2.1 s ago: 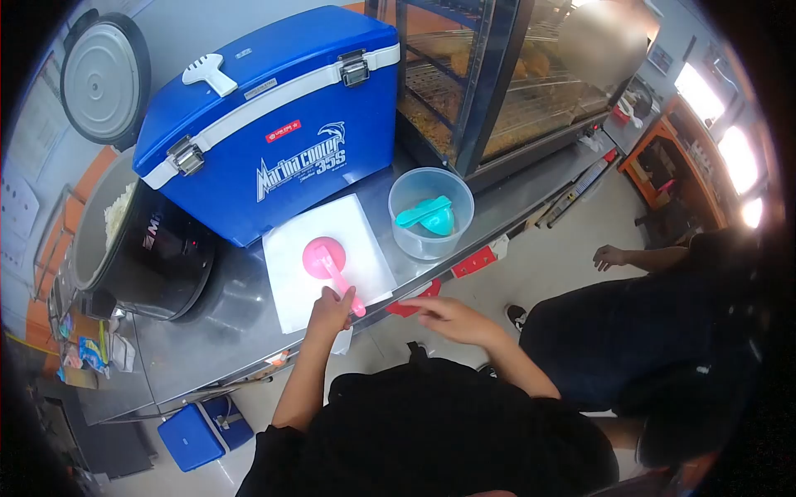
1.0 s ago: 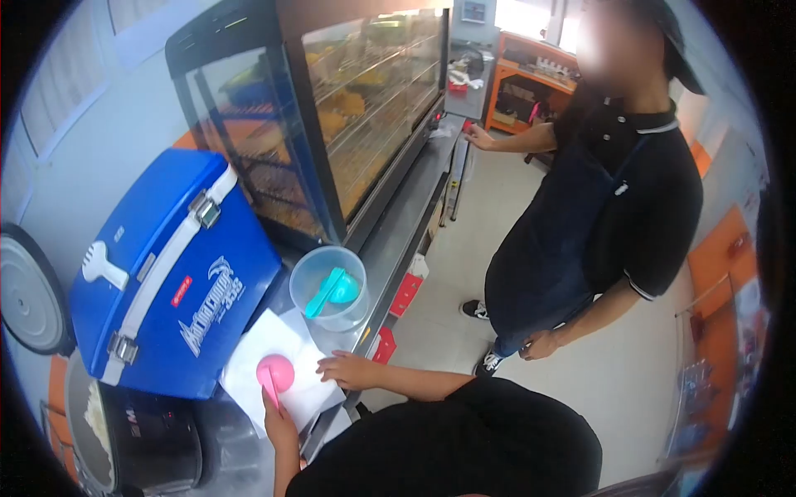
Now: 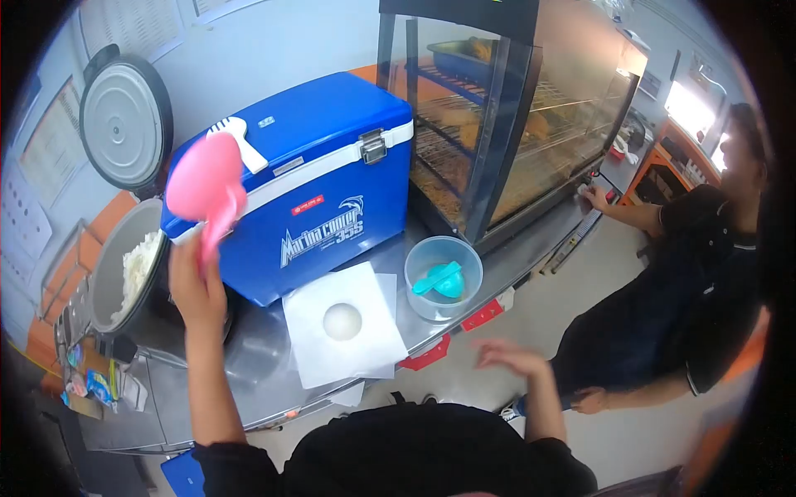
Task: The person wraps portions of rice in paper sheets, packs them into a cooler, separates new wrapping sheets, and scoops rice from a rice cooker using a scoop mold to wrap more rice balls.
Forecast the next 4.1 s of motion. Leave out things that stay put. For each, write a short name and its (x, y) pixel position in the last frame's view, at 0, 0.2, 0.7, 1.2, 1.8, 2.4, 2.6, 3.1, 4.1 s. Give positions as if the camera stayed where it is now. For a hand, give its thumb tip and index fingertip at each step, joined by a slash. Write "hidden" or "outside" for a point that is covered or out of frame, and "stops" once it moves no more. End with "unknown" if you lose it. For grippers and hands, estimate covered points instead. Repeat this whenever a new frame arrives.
pink rice scoop mold: (209, 186) (191, 145) (192, 147) (189, 157) stops
left hand: (207, 252)/(199, 229) (177, 200)/(174, 172) (181, 180)/(175, 158) (319, 374)/(329, 360) (335, 383)/(339, 366) (325, 374)/(331, 368) (320, 367)/(327, 356) (316, 381)/(321, 375) (301, 350)/(300, 337)
right hand: (489, 355)/(476, 346) (442, 392)/(438, 392) (434, 377)/(430, 367) (523, 338)/(526, 313) (470, 349)/(454, 325) (378, 373)/(367, 362) (371, 369)/(356, 352) (378, 357)/(378, 356) (377, 345)/(378, 345)

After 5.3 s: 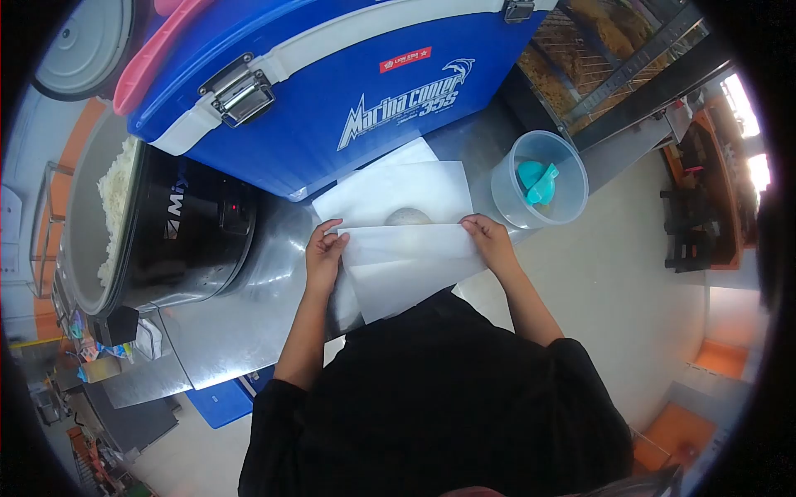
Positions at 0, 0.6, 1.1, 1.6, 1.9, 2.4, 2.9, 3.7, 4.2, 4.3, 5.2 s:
white wrapping paper sheet: (404, 224) (408, 224) (409, 212) (416, 225) (416, 229) (408, 224) (407, 229) (403, 239) (408, 237) (408, 236) (403, 242)
left hand: (348, 236)/(343, 221) (362, 200)/(367, 181) (399, 183)/(405, 165) (399, 200)/(416, 195) (394, 214)/(416, 208) (356, 201)/(364, 180) (349, 225)/(360, 216) (346, 241)/(357, 233) (369, 242)/(381, 222) (367, 247)/(378, 230) (366, 253)/(376, 243)
right hand: (465, 224)/(464, 222) (411, 275)/(399, 247) (420, 269)/(403, 254) (455, 205)/(461, 171) (450, 202)/(443, 173) (465, 208)/(463, 203) (479, 221)/(471, 211) (467, 230)/(448, 216) (450, 233)/(441, 223) (447, 238)/(439, 230) (457, 242)/(441, 236)

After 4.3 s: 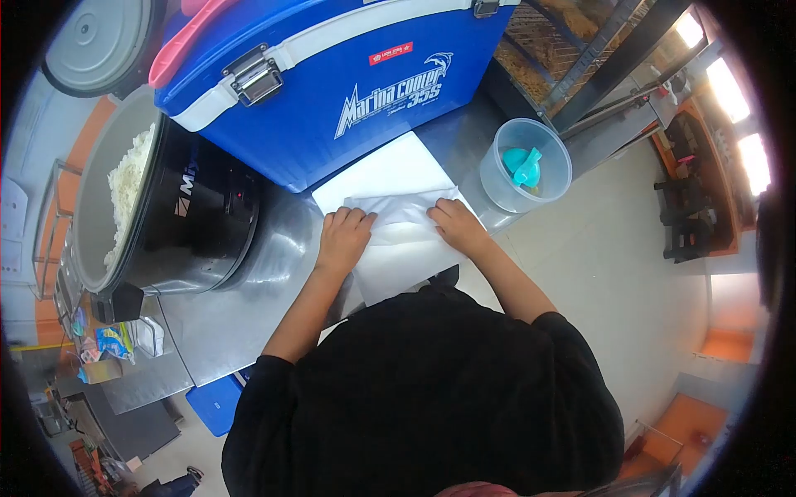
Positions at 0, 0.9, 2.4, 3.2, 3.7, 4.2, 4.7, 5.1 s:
white wrapping paper sheet: (402, 219) (397, 226) (393, 235) (395, 230) (389, 230) (405, 229) stops
left hand: (364, 230)/(373, 213) (363, 238)/(372, 228) (371, 266)/(370, 243) (351, 232)/(353, 223) (336, 229)/(331, 216) (393, 269)/(381, 248) (385, 260)/(378, 246) (385, 260)/(378, 245)
right hand: (439, 221)/(431, 212) (449, 225)/(433, 219) (436, 240)/(422, 229) (440, 198)/(430, 184) (437, 199)/(435, 189) (439, 226)/(433, 214) (434, 233)/(423, 220) (435, 225)/(424, 216)

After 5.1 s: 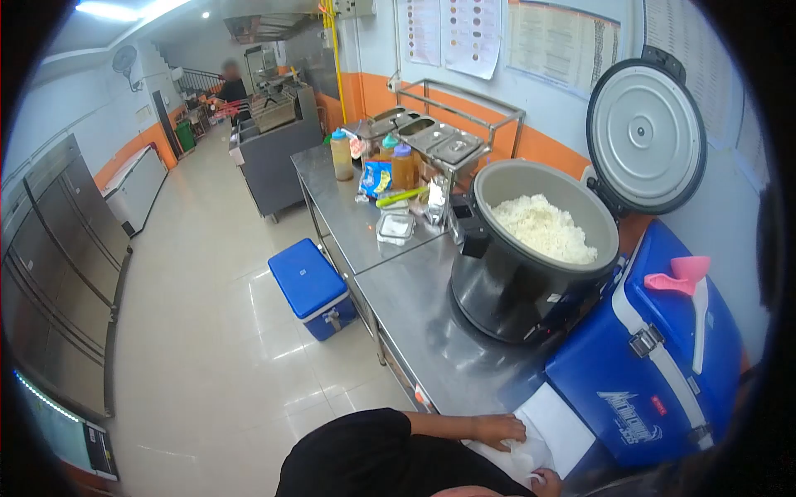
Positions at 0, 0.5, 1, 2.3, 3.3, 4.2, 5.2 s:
white wrapping paper sheet: (525, 456) (523, 454) (533, 456) (527, 457) (565, 476) (522, 424) (432, 354)
left hand: (505, 450)/(518, 443) (506, 447)/(512, 445) (519, 439)/(534, 423) (510, 445)/(514, 444) (557, 491)/(568, 478) (517, 430)/(525, 414) (435, 337)/(429, 328)
right hand: (530, 477)/(536, 467) (536, 475)/(538, 468) (538, 476)/(556, 463) (534, 474)/(538, 473) (544, 468)/(553, 459) (531, 441)/(538, 423) (460, 384)/(468, 364)

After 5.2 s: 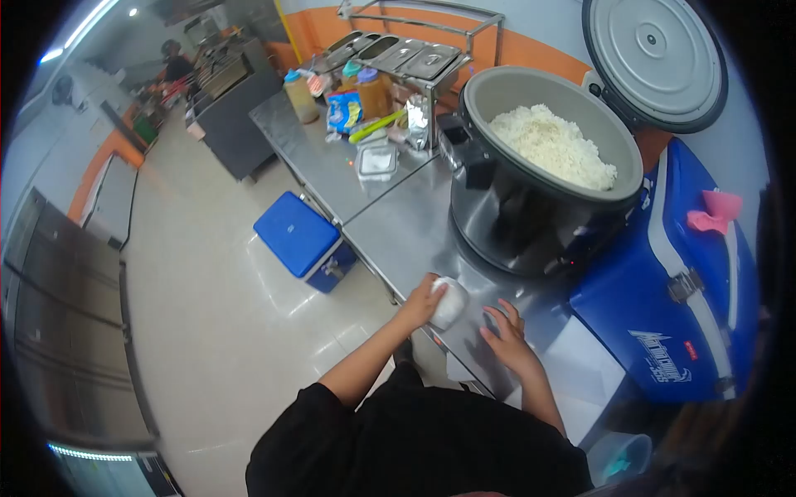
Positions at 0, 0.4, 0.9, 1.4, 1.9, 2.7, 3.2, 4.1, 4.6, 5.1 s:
pink rice scoop mold: (718, 211) (718, 211) (718, 197) (572, 120) (573, 116) (542, 146) (522, 167) (517, 150) (510, 143) (517, 139)
white wrapping paper sheet: (446, 302) (414, 242) stops
left hand: (447, 286)/(438, 275) (417, 231)/(423, 209) (427, 224)/(437, 212) (463, 201)/(478, 196) (467, 221)/(480, 212) (467, 186)/(487, 192) (473, 204)/(487, 200) (464, 203)/(481, 208) (475, 199)/(492, 195) (487, 199)/(497, 186)
right hand: (484, 336)/(489, 311) (587, 297)/(585, 276) (716, 216)/(740, 208) (599, 127)/(597, 107) (594, 120)/(583, 106) (570, 147)/(560, 132) (569, 170)/(551, 158) (555, 154)/(544, 143) (542, 145)/(535, 143) (546, 138)/(542, 144)

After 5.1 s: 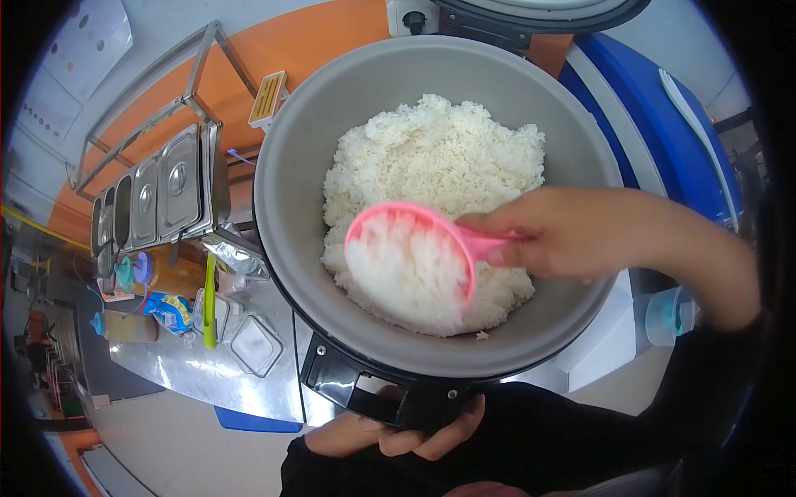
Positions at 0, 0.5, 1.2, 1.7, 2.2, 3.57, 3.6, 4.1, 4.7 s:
pink rice scoop mold: (420, 255) (374, 259) (371, 178) (412, 205) (369, 267) (681, 331) (676, 329) (672, 315) (678, 315)
white wrapping paper sheet: (604, 344) (604, 344) (604, 344) (604, 344) (604, 344) (603, 360) (605, 356) (608, 337) (624, 338)
left hand: (473, 397)/(483, 391) (452, 395)/(466, 391) (454, 407)/(465, 405) (435, 427)/(397, 413) (436, 422)/(395, 385) (545, 379)/(561, 369) (554, 374)/(569, 362) (581, 342)/(576, 317) (606, 353)/(617, 336)
right hand: (497, 251)/(468, 232) (451, 260)/(433, 240) (449, 211)/(438, 226) (460, 211)/(458, 208) (446, 285)/(433, 251) (688, 352)/(677, 361) (683, 350)/(671, 359) (675, 332)/(667, 337) (683, 332)/(675, 338)

